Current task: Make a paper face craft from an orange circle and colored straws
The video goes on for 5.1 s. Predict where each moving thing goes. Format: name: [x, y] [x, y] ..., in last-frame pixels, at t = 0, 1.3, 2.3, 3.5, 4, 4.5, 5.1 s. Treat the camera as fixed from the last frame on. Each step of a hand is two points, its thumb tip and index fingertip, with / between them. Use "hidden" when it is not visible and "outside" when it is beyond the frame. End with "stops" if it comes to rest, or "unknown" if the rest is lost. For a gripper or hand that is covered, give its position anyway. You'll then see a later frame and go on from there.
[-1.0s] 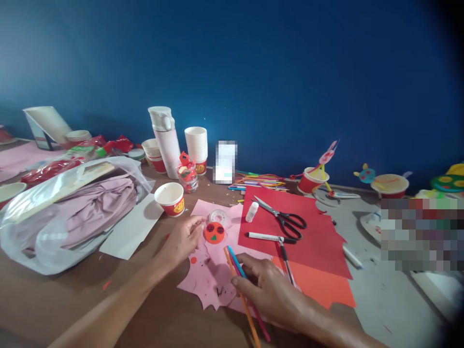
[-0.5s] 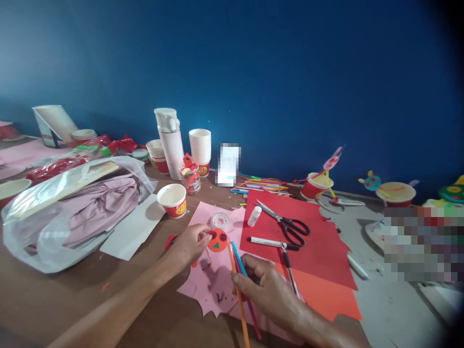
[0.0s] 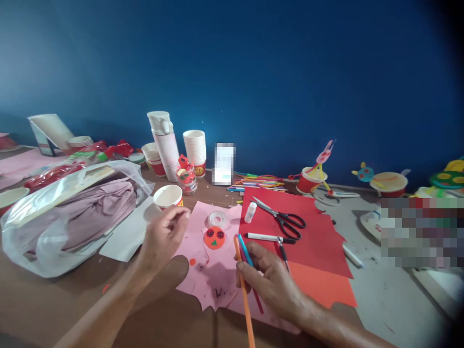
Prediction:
bunch of orange, pink and blue straws: [247, 285] [224, 300] [190, 290] [202, 297] stops
left hand: [189, 217]/[192, 216] [233, 266]/[229, 266] [218, 248]/[218, 249] [205, 232]/[208, 235] unknown
right hand: [239, 262]/[238, 267] [218, 285]/[217, 288] [229, 278]/[228, 293] [254, 247]/[249, 257] [308, 205]/[294, 219] [286, 213]/[279, 229] [233, 337]/outside

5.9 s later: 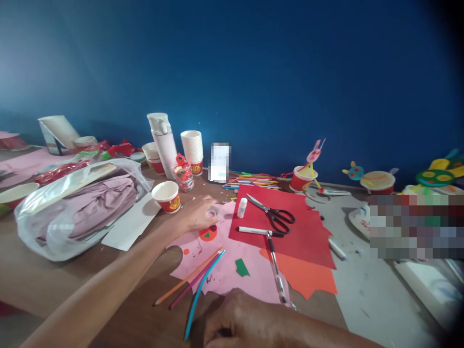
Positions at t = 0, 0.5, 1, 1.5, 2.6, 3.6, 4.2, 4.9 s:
small clear tape roll: [212, 213] [217, 203] [212, 222] [226, 234] [227, 238] [227, 236] [238, 222] [234, 224]
left hand: [218, 217]/[220, 208] [218, 206]/[221, 194] [205, 215]/[216, 212] [226, 240]/[225, 222] [223, 237]/[227, 222] [223, 229]/[225, 228] [236, 226]/[231, 224] [228, 233]/[227, 228]
right hand: outside outside [237, 243]/[232, 245] [226, 250]/[225, 242] [234, 251]/[232, 251] [238, 250]/[233, 243] [245, 219]/[238, 221] [240, 219]/[234, 223]

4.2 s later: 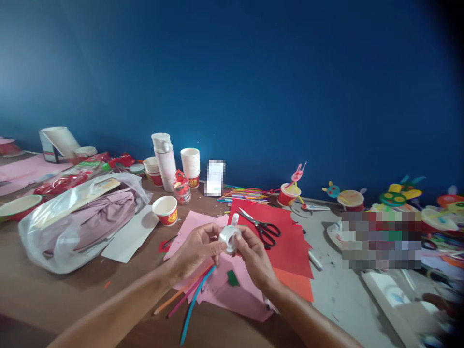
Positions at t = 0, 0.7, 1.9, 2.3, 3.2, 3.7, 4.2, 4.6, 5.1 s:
small clear tape roll: [231, 239] [227, 240] [223, 245] [218, 249] [218, 244] [222, 241] [221, 242] [222, 245] [219, 245]
left hand: [228, 243]/[224, 241] [221, 248]/[221, 243] [214, 238]/[220, 242] [219, 245]/[223, 248] [210, 233]/[223, 229] [215, 245]/[228, 233] [215, 239]/[225, 231] [219, 240]/[221, 248] [214, 235]/[218, 244]
right hand: [236, 237]/[230, 237] [232, 236]/[227, 238] [231, 249]/[232, 247] [226, 255]/[226, 253] [224, 249]/[219, 250] [234, 238]/[223, 238] [230, 241]/[226, 237] [224, 250]/[220, 244] [226, 253]/[225, 254]

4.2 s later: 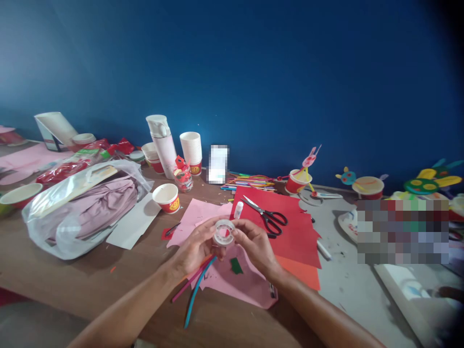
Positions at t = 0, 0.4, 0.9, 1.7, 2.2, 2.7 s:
small clear tape roll: [224, 232] [225, 235] [221, 235] [214, 232] [214, 234] [216, 236]
left hand: [216, 229]/[227, 220] [221, 229]/[223, 238] [216, 225]/[221, 234] [213, 224]/[217, 228] [220, 240]/[216, 232] [222, 240]/[218, 234]
right hand: [233, 230]/[229, 226] [227, 240]/[222, 234] [228, 244]/[227, 244] [230, 235]/[227, 237] [229, 236]/[228, 241] [229, 239]/[231, 243]

